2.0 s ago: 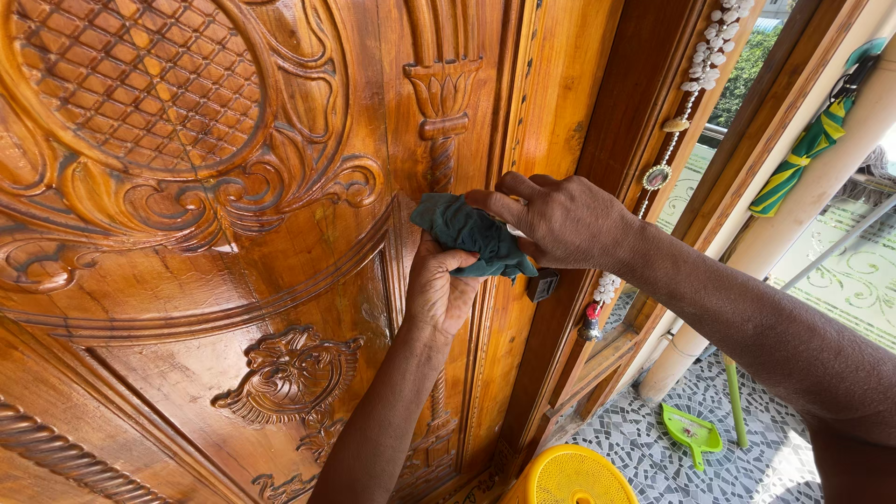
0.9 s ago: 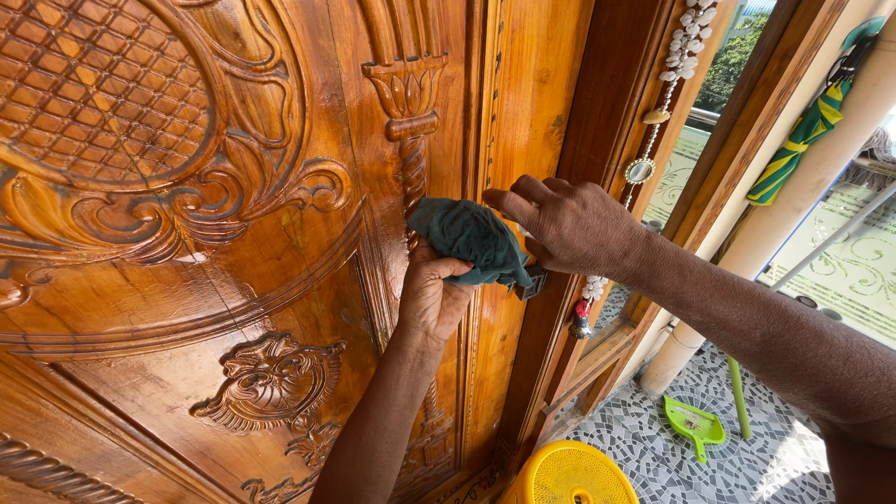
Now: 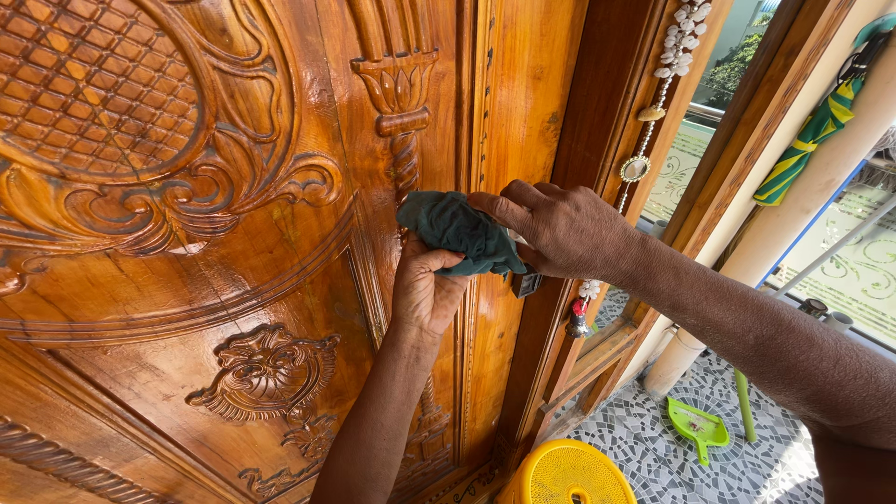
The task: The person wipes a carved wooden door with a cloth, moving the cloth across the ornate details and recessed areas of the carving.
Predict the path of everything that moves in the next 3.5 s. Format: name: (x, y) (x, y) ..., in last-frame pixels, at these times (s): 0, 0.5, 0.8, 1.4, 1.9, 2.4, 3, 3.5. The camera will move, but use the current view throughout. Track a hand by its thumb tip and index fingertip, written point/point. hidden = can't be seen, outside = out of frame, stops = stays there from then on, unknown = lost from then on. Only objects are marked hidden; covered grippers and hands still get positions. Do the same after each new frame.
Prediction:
dark teal cloth: (459, 232) (481, 239) (410, 182) (503, 281) (580, 421) (579, 421) (560, 409) (533, 50)
small clear spray bottle with black top: (518, 238) (547, 232) (562, 268) (605, 404) (614, 468) (612, 447) hidden hidden
left hand: (458, 255)/(440, 204) (476, 260)/(460, 209) (404, 227)/(400, 179) (495, 319)/(492, 268) (569, 438)/(569, 405) (565, 435)/(572, 408) (537, 388)/(550, 376) (481, 100)/outside
right hand: (512, 258)/(475, 194) (530, 251)/(524, 185) (536, 280)/(571, 212) (592, 397)/(608, 385) (602, 468)/(616, 446) (627, 450)/(625, 438) (588, 404)/(567, 390) (535, 92)/(546, 70)

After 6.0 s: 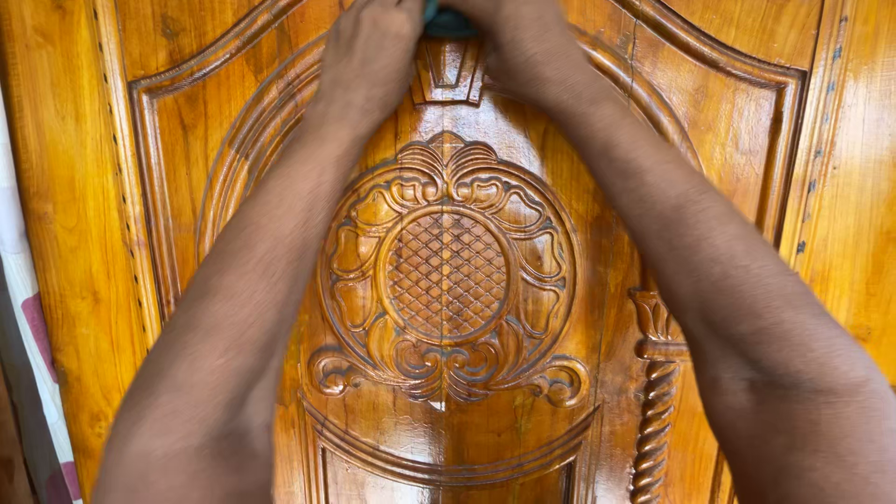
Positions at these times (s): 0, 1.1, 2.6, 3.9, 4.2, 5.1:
dark teal cloth: (445, 20) (527, 83) (531, 192) (680, 205) (702, 37) outside
left hand: (391, 35)/(415, 11) (475, 109)/(488, 95) (494, 213)/(504, 202) (631, 195)/(626, 193) (643, 60)/(630, 60) unknown

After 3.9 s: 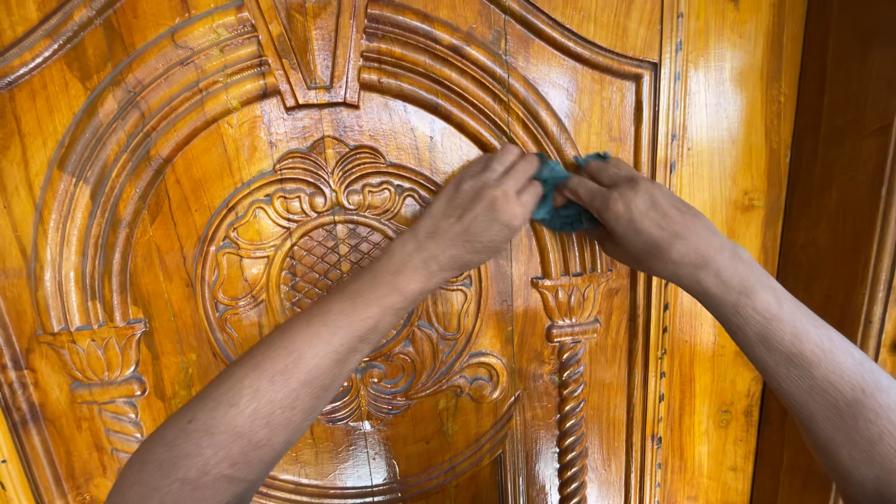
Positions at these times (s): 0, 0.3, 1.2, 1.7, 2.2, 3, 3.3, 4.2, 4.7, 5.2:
dark teal cloth: (563, 195) (562, 32) outside outside (302, 36) (330, 134) (451, 157) (588, 277) (555, 222) (334, 215)
left hand: (518, 188)/(514, 186) (514, 55)/(502, 56) unknown
right hand: (573, 221)/(567, 188) (590, 84)/(583, 59) (490, 4)/outside outside (332, 51)/(289, 19) (376, 140)/(350, 121) (474, 164)/(461, 147) (624, 294)/(584, 277) (556, 261)/(539, 220) (366, 259)/(345, 229)

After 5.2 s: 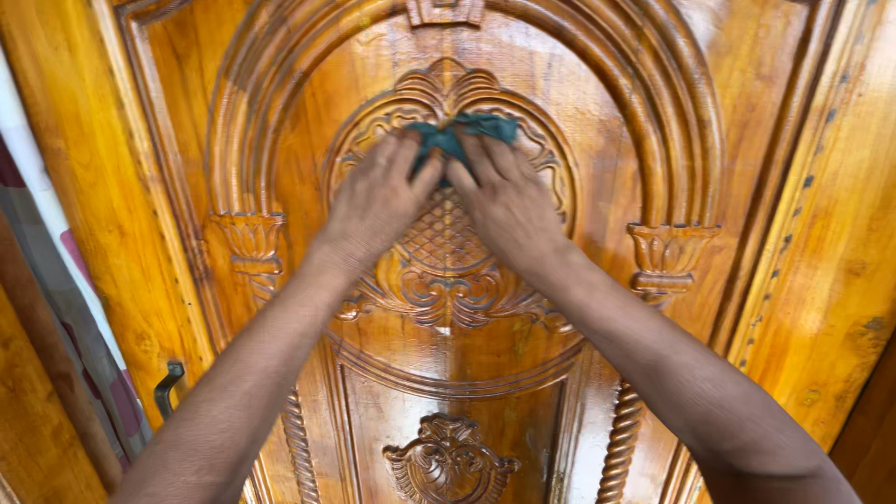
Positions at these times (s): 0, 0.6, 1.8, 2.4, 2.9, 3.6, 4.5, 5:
dark teal cloth: (455, 137) (390, 92) (545, 180) (552, 254) (431, 165) (382, 132) (347, 139) (326, 203)
left hand: (426, 177)/(441, 142) (347, 122)/(349, 84) (511, 218)/(511, 190) (512, 268)/(519, 244) (392, 193)/(404, 160) (337, 178)/(351, 143) (321, 184)/(318, 143) (334, 288)/(316, 235)
right hand: (477, 182)/(463, 151) (416, 114)/(376, 76) (564, 221)/(525, 186) (563, 287)/(540, 243) (460, 200)/(428, 155) (403, 165)/(367, 135) (359, 152)/(336, 132) (360, 231)/(330, 219)

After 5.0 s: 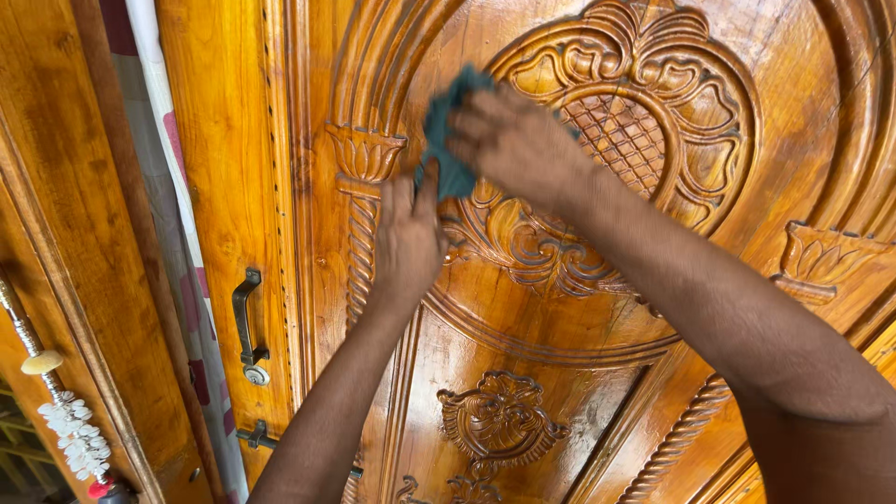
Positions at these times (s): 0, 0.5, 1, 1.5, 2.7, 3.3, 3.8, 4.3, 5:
dark teal cloth: (454, 133) (482, 195) (499, 253) (507, 229) (525, 230) (516, 211) (501, 223) (515, 228) (510, 214)
left hand: (432, 226)/(430, 166) (460, 263)/(465, 217) (484, 296)/(489, 269) (480, 271)/(486, 238) (517, 288)/(486, 235) (481, 260)/(485, 218) (481, 278)/(479, 236) (500, 281)/(498, 242) (485, 266)/(477, 221)
right hand: (483, 170)/(454, 151) (507, 210)/(475, 190) (517, 261)/(494, 244) (522, 256)/(499, 221) (541, 257)/(525, 215) (517, 243)/(500, 201) (517, 247)/(499, 211) (525, 250)/(509, 212) (531, 225)/(507, 195)

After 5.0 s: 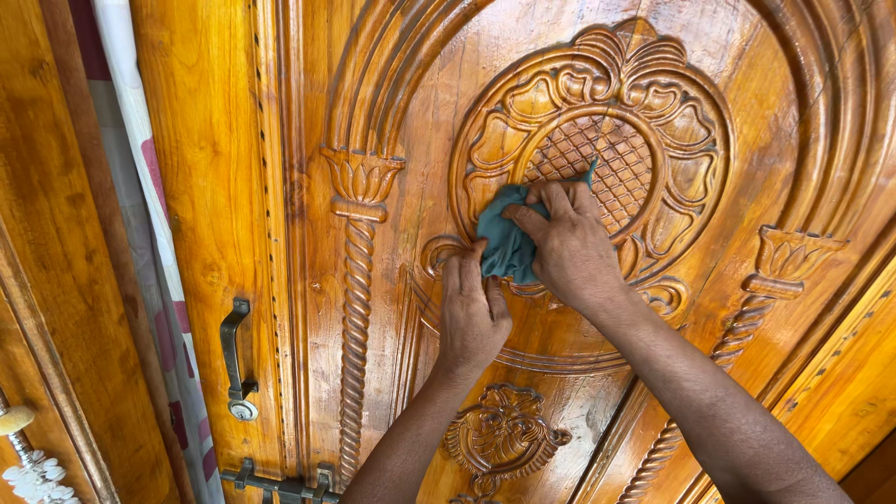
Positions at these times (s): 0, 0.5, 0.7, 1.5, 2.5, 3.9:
dark teal cloth: (515, 232) (518, 260) (561, 247) (565, 298) (632, 271) (567, 186)
left hand: (492, 284)/(483, 241) (464, 259)/(461, 232) (475, 258)/(472, 233) (510, 308)/(519, 282) (577, 308)/(601, 270) (535, 233)/(533, 185)
right hand: (536, 243)/(513, 215) (538, 280)/(508, 241) (574, 265)/(551, 220) (577, 329)/(562, 287) (631, 308)/(631, 258) (565, 226)/(552, 189)

